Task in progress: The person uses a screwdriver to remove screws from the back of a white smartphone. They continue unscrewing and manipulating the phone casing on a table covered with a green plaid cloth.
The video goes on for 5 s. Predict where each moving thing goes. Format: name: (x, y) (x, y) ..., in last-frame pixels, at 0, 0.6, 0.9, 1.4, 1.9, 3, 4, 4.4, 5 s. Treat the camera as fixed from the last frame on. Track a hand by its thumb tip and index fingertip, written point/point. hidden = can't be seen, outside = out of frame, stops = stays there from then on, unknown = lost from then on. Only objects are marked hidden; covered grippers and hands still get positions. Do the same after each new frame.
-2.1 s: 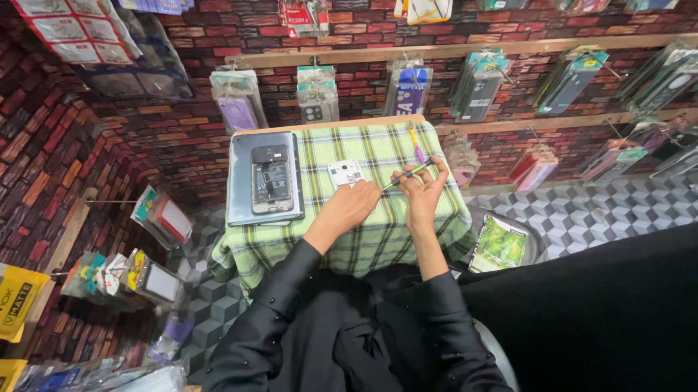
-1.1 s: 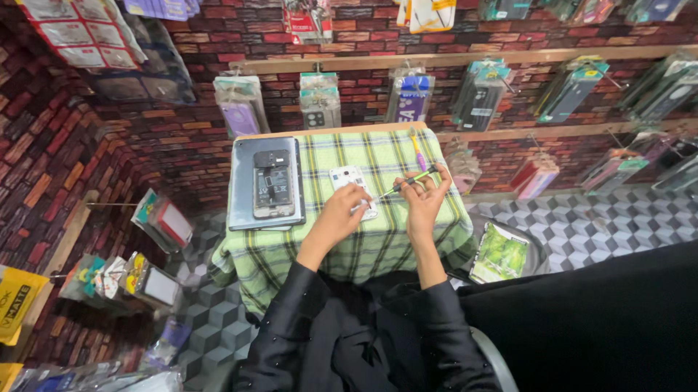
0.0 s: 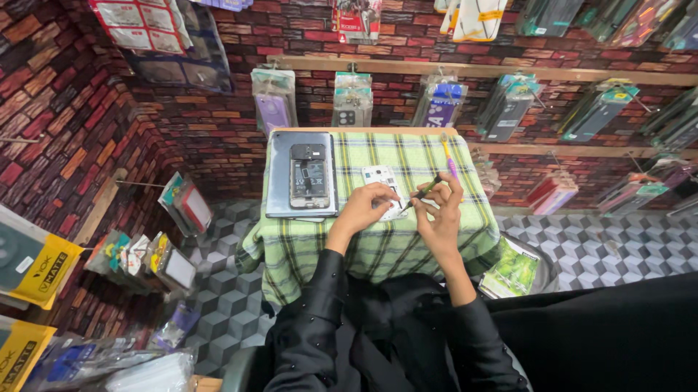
green and black screwdriver: (422, 193) (409, 195) (410, 191) (408, 190) (410, 190) (417, 190) (444, 180) (448, 180) (423, 187)
left hand: (389, 206)/(397, 199) (386, 208)/(398, 200) (387, 210)/(397, 199) (386, 210)/(396, 199) (392, 209)/(397, 199) (393, 212)/(398, 207) (401, 190)/(400, 189) (406, 176)/(413, 173) (375, 211)/(388, 209)
right hand: (415, 201)/(441, 173) (407, 201)/(418, 172) (406, 197)/(420, 167) (403, 196)/(419, 167) (402, 198)/(419, 169) (418, 197)/(434, 167) (441, 183)/(470, 170) (446, 182)/(473, 173) (420, 192)/(441, 167)

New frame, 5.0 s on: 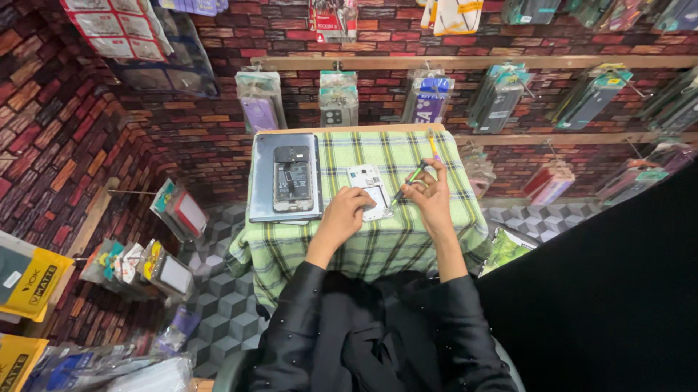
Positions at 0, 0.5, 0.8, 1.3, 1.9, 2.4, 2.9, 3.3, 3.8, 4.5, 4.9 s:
green and black screwdriver: (408, 182) (403, 185) (391, 188) (380, 190) (381, 191) (381, 193) (379, 192) (380, 195) (382, 194) (384, 193) (418, 197)
left hand: (359, 209)/(373, 206) (356, 208)/(372, 205) (355, 208)/(370, 205) (357, 210)/(370, 204) (362, 208)/(371, 205) (363, 207)/(370, 203) (367, 237)/(376, 231) (401, 321)/(417, 316) (411, 359)/(434, 352) (411, 365)/(439, 361) (366, 219)/(370, 216)
right hand: (404, 187)/(424, 160) (397, 190)/(421, 162) (383, 194)/(404, 164) (373, 204)/(385, 173) (382, 199)/(390, 167) (381, 203)/(390, 173) (379, 198)/(384, 174) (377, 200)/(391, 173) (379, 198)/(392, 172) (380, 204)/(399, 172) (411, 207)/(443, 182)

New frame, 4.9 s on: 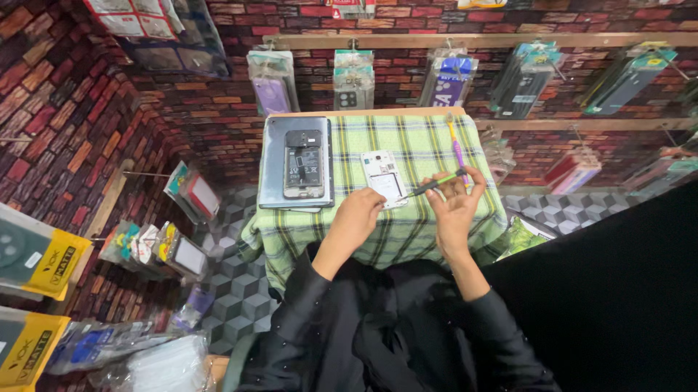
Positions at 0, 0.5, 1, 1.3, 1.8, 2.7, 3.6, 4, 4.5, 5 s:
green and black screwdriver: (435, 183) (444, 187) (448, 187) (452, 186) (450, 186) (396, 181) (389, 180) stops
left hand: (379, 205)/(383, 202) (386, 210)/(393, 200) (403, 182)/(400, 176) (414, 159)/(410, 156) (383, 182)/(394, 177) (379, 191)/(384, 188) stops
right hand: (427, 194)/(462, 168) (445, 194)/(471, 174) (447, 193)/(473, 177) (447, 193)/(476, 176) (443, 191)/(479, 171) (387, 187)/(406, 157) (389, 187)/(397, 153) (385, 181)/(396, 154) (388, 183)/(402, 154) (391, 185)/(400, 155)

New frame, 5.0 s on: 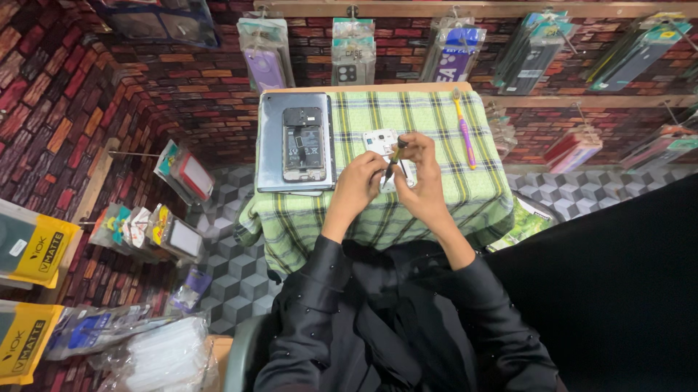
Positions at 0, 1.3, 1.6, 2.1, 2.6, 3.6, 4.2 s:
white smartphone: (386, 159) (388, 156) (388, 154) (390, 152) (394, 155) (389, 172) (392, 172)
green and black screwdriver: (393, 163) (431, 151) (438, 154) (482, 169) stops
left hand: (378, 174)/(385, 167) (385, 173)/(390, 167) (398, 177)/(394, 172) (420, 151)/(423, 146) (400, 164)/(407, 149) (406, 204)/(399, 186) (416, 198)/(404, 181)
right hand: (394, 168)/(404, 136) (427, 156)/(463, 132) (432, 159)/(469, 136) (477, 173)/(518, 164) (476, 174)/(516, 165) stops

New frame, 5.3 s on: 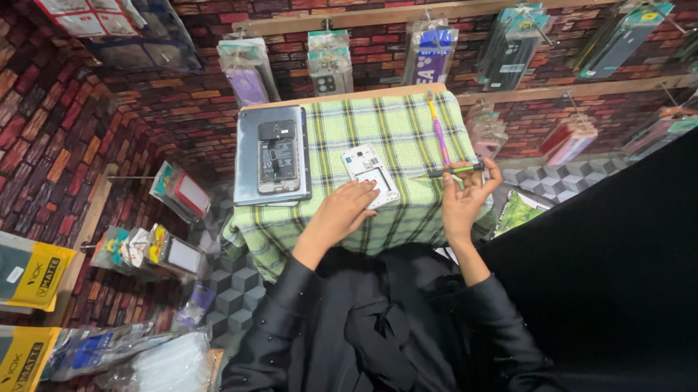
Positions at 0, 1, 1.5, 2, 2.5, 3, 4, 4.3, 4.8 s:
white smartphone: (371, 175) (376, 175) (372, 187) (371, 195) (381, 192) (383, 190) (384, 190) (384, 195) (383, 198)
green and black screwdriver: (449, 171) (451, 171) (451, 172) (427, 189) (416, 199) (408, 196) (427, 208) (422, 215) hidden
left hand: (376, 214)/(375, 191) (394, 207)/(386, 188) (363, 213)/(367, 189) (371, 219)/(363, 199) (377, 209)/(382, 192) (383, 207)/(385, 192) (370, 211)/(384, 195) (354, 218)/(365, 205) (357, 231)/(366, 219)
right hand: (446, 175)/(483, 158) (444, 176)/(480, 158) (445, 175)/(483, 158) (415, 198)/(433, 166) (411, 204)/(408, 187) (405, 202)/(404, 187) (426, 212)/(413, 194) (426, 216)/(411, 196) (422, 217)/(408, 200)

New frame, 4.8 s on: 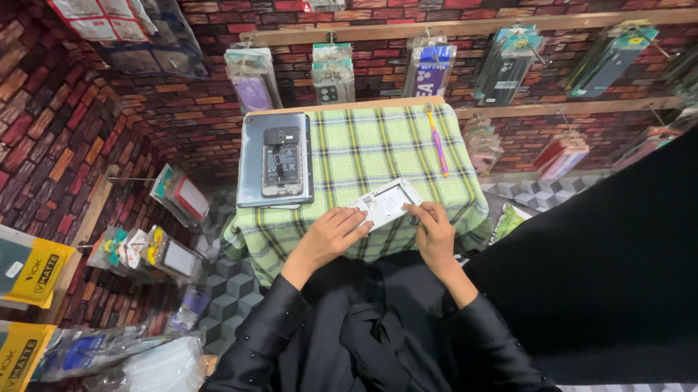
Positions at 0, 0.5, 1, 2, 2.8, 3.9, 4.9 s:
white smartphone: (384, 204) (379, 202) (376, 202) (372, 193) stops
left hand: (358, 234)/(367, 223) (378, 240)/(375, 225) (384, 238)/(379, 221) (375, 236)/(382, 217) (366, 218)/(370, 187) (386, 218)/(369, 191) (383, 226)/(367, 191)
right hand: (422, 223)/(408, 206) (406, 237)/(389, 210) (400, 237)/(385, 209) (393, 239)/(389, 213) (386, 225)/(380, 203) (377, 219)/(383, 207) (374, 219)/(379, 204)

